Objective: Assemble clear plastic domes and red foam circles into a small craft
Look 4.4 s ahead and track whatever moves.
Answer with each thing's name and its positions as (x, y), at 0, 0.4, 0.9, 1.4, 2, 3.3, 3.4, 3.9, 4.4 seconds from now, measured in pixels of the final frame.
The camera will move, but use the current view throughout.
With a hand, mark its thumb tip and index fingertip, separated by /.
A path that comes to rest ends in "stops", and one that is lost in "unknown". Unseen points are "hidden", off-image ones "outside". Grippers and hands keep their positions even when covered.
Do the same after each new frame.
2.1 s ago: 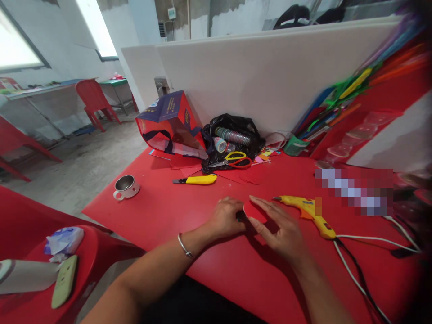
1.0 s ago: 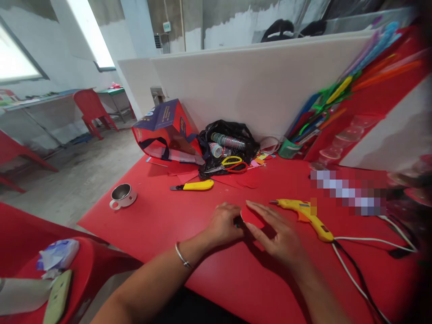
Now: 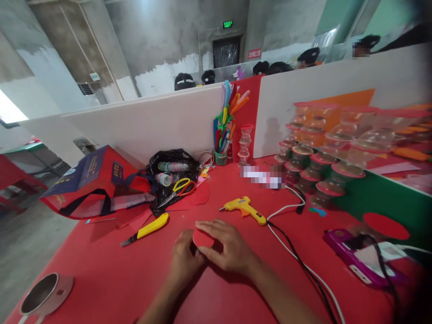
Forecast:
clear plastic dome craft with red foam circle ends: (203, 242) (200, 240) (193, 230) (188, 223) (188, 228) (192, 229) (192, 229) (187, 232) (191, 231)
left hand: (205, 249)/(206, 237) (209, 246)/(205, 239) (199, 239)/(195, 227) (189, 231)/(191, 224) (189, 231)/(191, 224) (194, 239)/(191, 222) (195, 240)/(192, 220) (198, 241)/(193, 223) (199, 245)/(194, 222)
right hand: (204, 249)/(195, 227) (212, 232)/(204, 212) (218, 218)/(211, 205) (210, 239)/(200, 217) (199, 248)/(193, 227) (198, 238)/(193, 224) (198, 240)/(190, 229) (199, 246)/(197, 225) (200, 239)/(196, 224)

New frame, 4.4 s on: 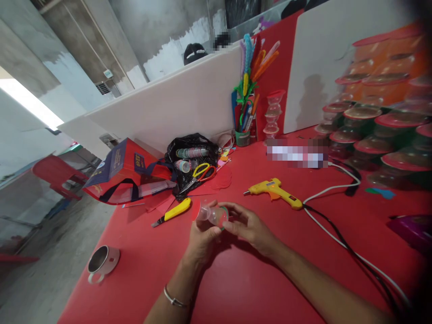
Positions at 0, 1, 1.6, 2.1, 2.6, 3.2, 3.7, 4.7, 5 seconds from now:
clear plastic dome craft with red foam circle ends: (213, 215) (213, 211) (209, 215) (210, 216) (210, 214) (210, 217) (212, 220) (212, 224) (211, 224)
right hand: (223, 223)/(217, 208) (220, 226)/(224, 206) (219, 228)/(220, 205) (222, 226)/(220, 207) (224, 223)/(224, 209) (218, 232)/(222, 206) (230, 209)/(227, 216) (226, 212)/(225, 220) (226, 214)/(225, 220)

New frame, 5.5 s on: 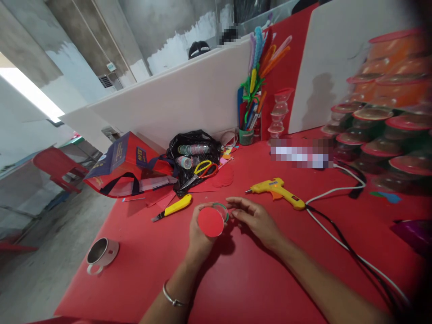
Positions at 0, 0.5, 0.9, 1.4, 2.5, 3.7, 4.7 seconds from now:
clear plastic dome craft with red foam circle ends: (213, 221) (217, 209) (206, 202) (209, 206) (226, 215) (227, 206) (214, 216)
left hand: (227, 222)/(212, 207) (223, 217)/(214, 206) (213, 215)/(207, 205) (215, 219)/(210, 207) (223, 225)/(216, 208) (220, 221)/(219, 210) (224, 221)/(221, 212)
right hand: (231, 211)/(227, 202) (222, 222)/(220, 201) (232, 223)/(221, 202) (224, 217)/(224, 222) (220, 225)/(218, 213) (224, 215)/(225, 209) (221, 224)/(219, 204)

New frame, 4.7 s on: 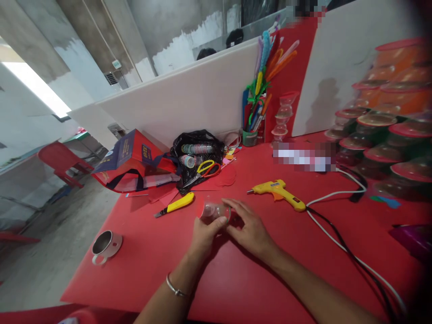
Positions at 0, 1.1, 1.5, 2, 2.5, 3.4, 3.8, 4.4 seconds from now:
left hand: (226, 218)/(223, 210) (223, 220)/(216, 201) stops
right hand: (223, 221)/(221, 202) (228, 216)/(221, 203) (222, 226)/(227, 206) (226, 218)/(224, 202) (222, 223)/(223, 201) (228, 214)/(222, 203) (225, 224)/(227, 204) (226, 224)/(227, 205)

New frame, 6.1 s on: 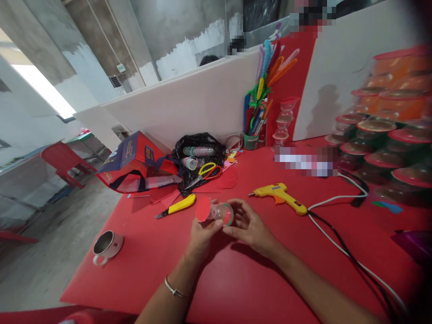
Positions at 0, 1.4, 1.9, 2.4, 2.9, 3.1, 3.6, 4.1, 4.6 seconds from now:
clear plastic dome craft with red foam circle ends: (215, 212) (216, 217) (230, 200) (247, 190) (233, 195) (227, 202) (215, 207) (208, 204) (219, 211)
left hand: (222, 222)/(216, 203) (226, 227)/(219, 208) (221, 225)/(215, 202) (220, 223)/(216, 201) (219, 220)/(213, 201) (219, 218)/(213, 201) (219, 216)/(212, 204) (217, 213)/(208, 207) (227, 220)/(215, 212)
right hand: (225, 227)/(228, 207) (230, 213)/(219, 207) (254, 207)/(237, 195) (258, 194)/(241, 196) (249, 200)/(233, 195) (237, 209)/(227, 199) (226, 217)/(221, 205) (224, 215)/(225, 222) (223, 220)/(224, 217)

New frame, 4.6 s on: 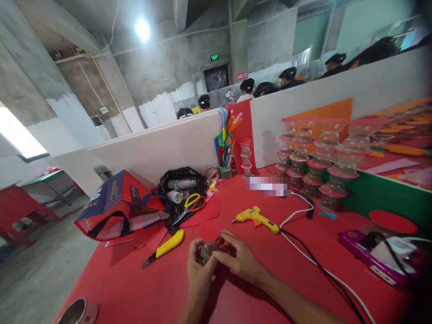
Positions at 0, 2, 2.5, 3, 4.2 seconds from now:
clear plastic dome craft with red foam circle ends: (209, 243) (236, 192) (237, 175) stops
right hand: (214, 252)/(214, 249) (230, 194)/(233, 192) (233, 177)/(235, 177) (231, 182)/(234, 179) (223, 248)/(224, 251)

